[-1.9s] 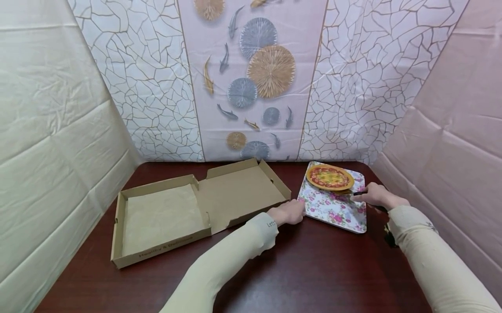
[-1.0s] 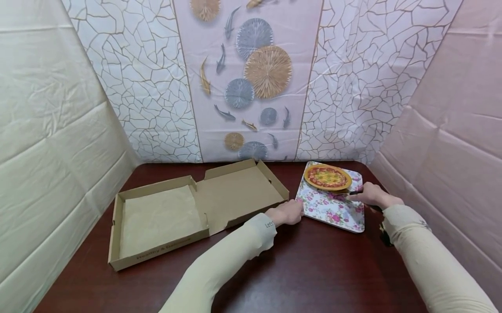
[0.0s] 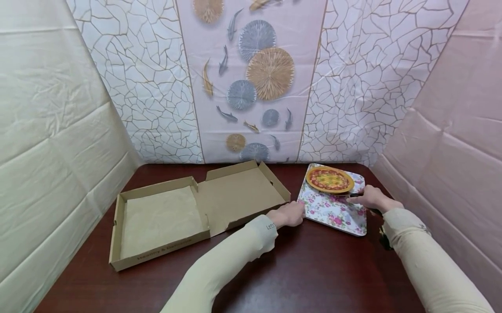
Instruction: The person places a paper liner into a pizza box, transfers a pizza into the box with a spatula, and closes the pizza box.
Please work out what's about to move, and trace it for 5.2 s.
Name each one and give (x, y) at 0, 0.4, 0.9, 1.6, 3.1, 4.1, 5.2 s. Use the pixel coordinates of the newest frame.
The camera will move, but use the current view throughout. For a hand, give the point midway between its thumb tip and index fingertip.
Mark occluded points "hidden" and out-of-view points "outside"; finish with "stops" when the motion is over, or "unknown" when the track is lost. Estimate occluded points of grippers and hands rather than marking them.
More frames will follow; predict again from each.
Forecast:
toy pizza: (330, 180) (330, 180) (330, 180) (330, 180) (325, 178) (320, 173) (316, 169)
black-handled metal spatula: (351, 195) (349, 194) (349, 195) (349, 197) (346, 195) (343, 190) (339, 187)
right hand: (357, 200) (355, 200) (355, 200) (355, 199) (352, 200) (350, 198) (344, 193)

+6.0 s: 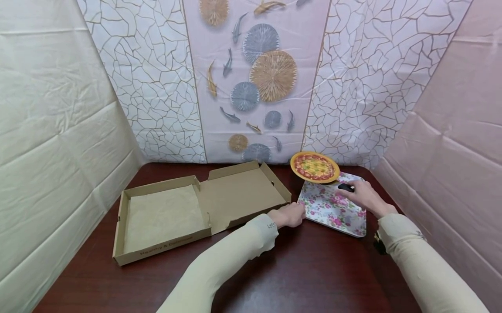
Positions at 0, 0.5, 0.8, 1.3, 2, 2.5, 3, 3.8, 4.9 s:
toy pizza: (315, 167) (313, 167) (312, 166) (311, 165) (311, 164) (309, 164) (306, 163) (304, 162) (299, 160)
black-handled metal spatula: (338, 185) (337, 184) (336, 184) (334, 183) (334, 182) (333, 182) (330, 181) (329, 180) (322, 176)
left hand: (304, 217) (303, 217) (304, 219) (305, 220) (304, 221) (301, 214) (292, 204) (260, 197) (206, 159)
right hand: (342, 189) (341, 188) (341, 190) (341, 191) (341, 189) (340, 189) (337, 188) (335, 187) (328, 184)

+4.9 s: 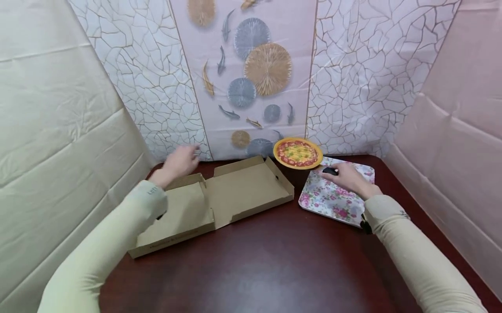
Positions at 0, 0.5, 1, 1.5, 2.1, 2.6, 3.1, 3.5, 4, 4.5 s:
toy pizza: (298, 153) (294, 154) (295, 154) (293, 156) (290, 156) (286, 155) (283, 156) (281, 156) (277, 156) (274, 157)
black-handled metal spatula: (322, 169) (319, 168) (320, 169) (319, 170) (316, 170) (312, 169) (309, 170) (306, 170) (303, 170) (300, 169)
left hand: (204, 157) (141, 198) (140, 199) (143, 200) stops
right hand: (328, 176) (326, 176) (327, 177) (326, 177) (323, 177) (318, 176) (317, 176) (315, 177) (311, 176) (308, 175)

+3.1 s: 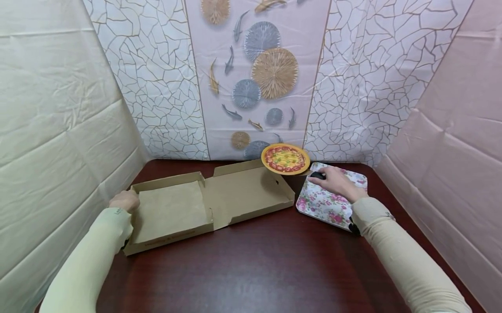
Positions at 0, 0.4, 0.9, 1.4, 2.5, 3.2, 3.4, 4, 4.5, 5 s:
toy pizza: (285, 159) (283, 159) (280, 159) (277, 159) (272, 158) (269, 159) (268, 159) (267, 159) (265, 158) (261, 158)
black-handled metal spatula: (311, 174) (308, 174) (305, 174) (302, 173) (297, 173) (294, 173) (292, 173) (292, 172) (290, 170) (287, 170)
right hand: (318, 181) (316, 181) (313, 180) (309, 179) (304, 180) (301, 180) (299, 180) (299, 179) (298, 179) (294, 178)

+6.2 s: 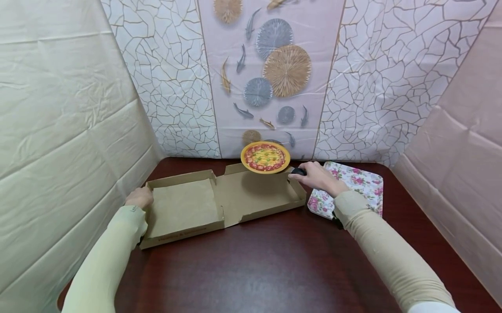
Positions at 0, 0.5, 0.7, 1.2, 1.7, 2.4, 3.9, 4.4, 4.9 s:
toy pizza: (265, 157) (261, 157) (259, 157) (255, 158) (251, 158) (247, 158) (239, 160) (235, 161) (231, 162)
black-handled metal spatula: (292, 170) (287, 170) (285, 170) (282, 169) (278, 170) (274, 169) (267, 171) (262, 171) (258, 172)
right hand: (300, 177) (295, 177) (293, 176) (290, 176) (287, 176) (282, 176) (274, 176) (271, 177) (267, 179)

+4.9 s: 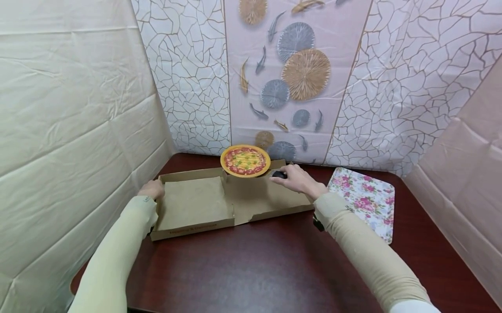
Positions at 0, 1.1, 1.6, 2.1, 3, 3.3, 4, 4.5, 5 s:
toy pizza: (246, 161) (236, 163) (232, 164) (229, 165) (222, 167) (219, 168) (214, 171) (211, 173) (206, 175)
black-handled metal spatula: (272, 173) (262, 175) (259, 175) (256, 176) (249, 179) (246, 180) (242, 181) (239, 183) (234, 185)
right hand: (281, 180) (272, 181) (269, 182) (265, 182) (259, 184) (256, 186) (252, 188) (248, 189) (243, 191)

